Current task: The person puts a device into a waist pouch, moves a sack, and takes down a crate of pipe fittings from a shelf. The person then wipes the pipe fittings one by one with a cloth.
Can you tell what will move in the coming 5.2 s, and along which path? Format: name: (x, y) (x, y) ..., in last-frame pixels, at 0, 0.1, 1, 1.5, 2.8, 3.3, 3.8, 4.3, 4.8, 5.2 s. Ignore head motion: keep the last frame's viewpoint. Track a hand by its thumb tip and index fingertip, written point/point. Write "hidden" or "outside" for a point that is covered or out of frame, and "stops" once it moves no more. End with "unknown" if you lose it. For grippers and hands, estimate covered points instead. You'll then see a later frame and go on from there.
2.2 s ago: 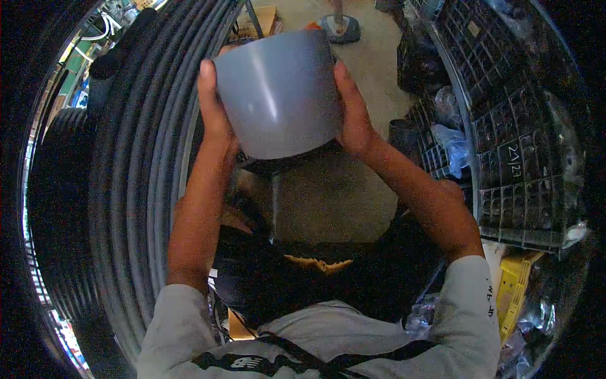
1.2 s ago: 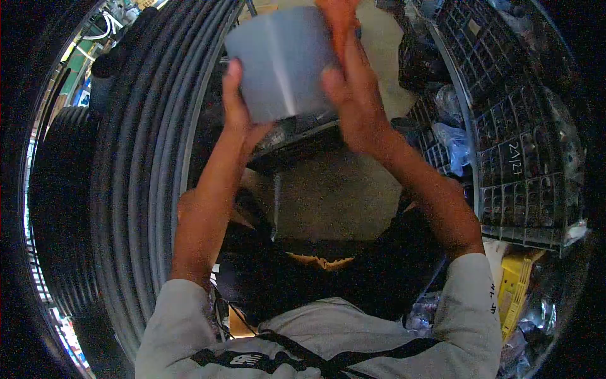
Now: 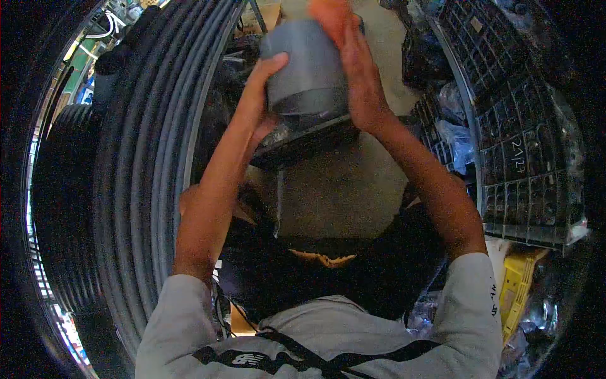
short wide gray PVC pipe fitting: (305, 68) (295, 50) (309, 33) outside (302, 1) outside (314, 4) outside outside outside
orange cloth: (330, 16) (341, 64) outside outside (325, 17) (299, 37) (319, 24) (302, 68) (284, 65) (331, 43)
left hand: (274, 54)/(290, 55) (253, 48)/(279, 47) (258, 25)/(288, 29) outside outside/(275, 5) outside outside outside (286, 5)/outside outside/(316, 1)
right hand: (345, 53)/(330, 27) (356, 43)/(327, 39) (371, 12)/(336, 14) outside (312, 12)/(305, 17) (290, 25)/(295, 16) (290, 45)/(305, 26) (286, 31)/(294, 26) (269, 27)/(287, 11) (310, 13)/outside

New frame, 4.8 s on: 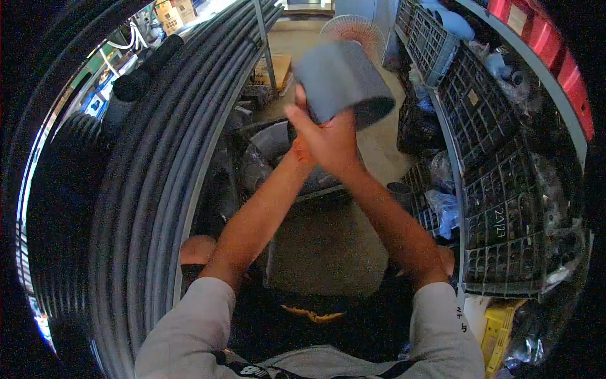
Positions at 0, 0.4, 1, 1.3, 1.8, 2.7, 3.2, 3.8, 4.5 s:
short wide gray PVC pipe fitting: (343, 85) (344, 68) (351, 85) (340, 77) (343, 81) (318, 83) (300, 86) (333, 111) (396, 118)
orange cloth: (302, 148) (343, 125) (325, 147) (333, 136) (344, 122) (322, 140) (314, 109) (371, 153) (396, 158)
left hand: (312, 88)/(321, 78) (312, 71)/(336, 80) (300, 82)/(327, 77) (303, 63)/(337, 70) (314, 93)/(328, 95) (292, 79)/(314, 73) (270, 76)/(303, 71) (298, 90)/(327, 87) (353, 168)/(347, 144)
right hand: (295, 109)/(310, 91) (329, 94)/(343, 76) (308, 108)/(321, 84) (312, 110)/(321, 84) (368, 77)/(363, 66) (330, 105)/(318, 94) (314, 116)/(321, 110) (371, 100)/(371, 92) (410, 135)/(411, 145)

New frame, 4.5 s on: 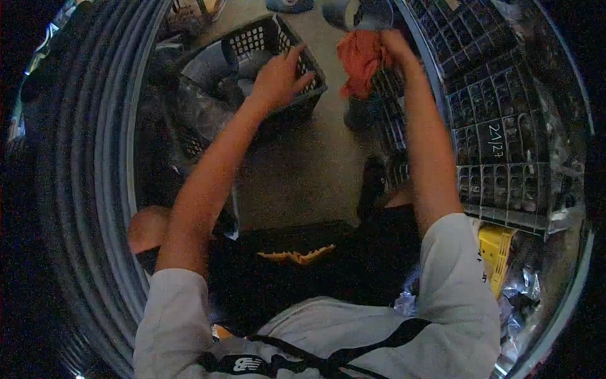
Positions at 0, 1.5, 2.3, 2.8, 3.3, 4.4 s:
short wide gray PVC pipe fitting: (360, 12) (334, 90) stops
orange cloth: (361, 61) (362, 68) (365, 32) (354, 78) (359, 41) (385, 14)
gray PVC elbow fitting: hidden (267, 84) (309, 12) outside (309, 21) (315, 8)
left hand: (309, 74)/(298, 47) (259, 84)/(232, 82) outside/(278, 10) outside outside/(277, 15) (358, 37)/(332, 43)
right hand: (375, 34)/(378, 46) (365, 49)/(372, 51) (383, 10)/(374, 5) outside/(355, 16) outside outside

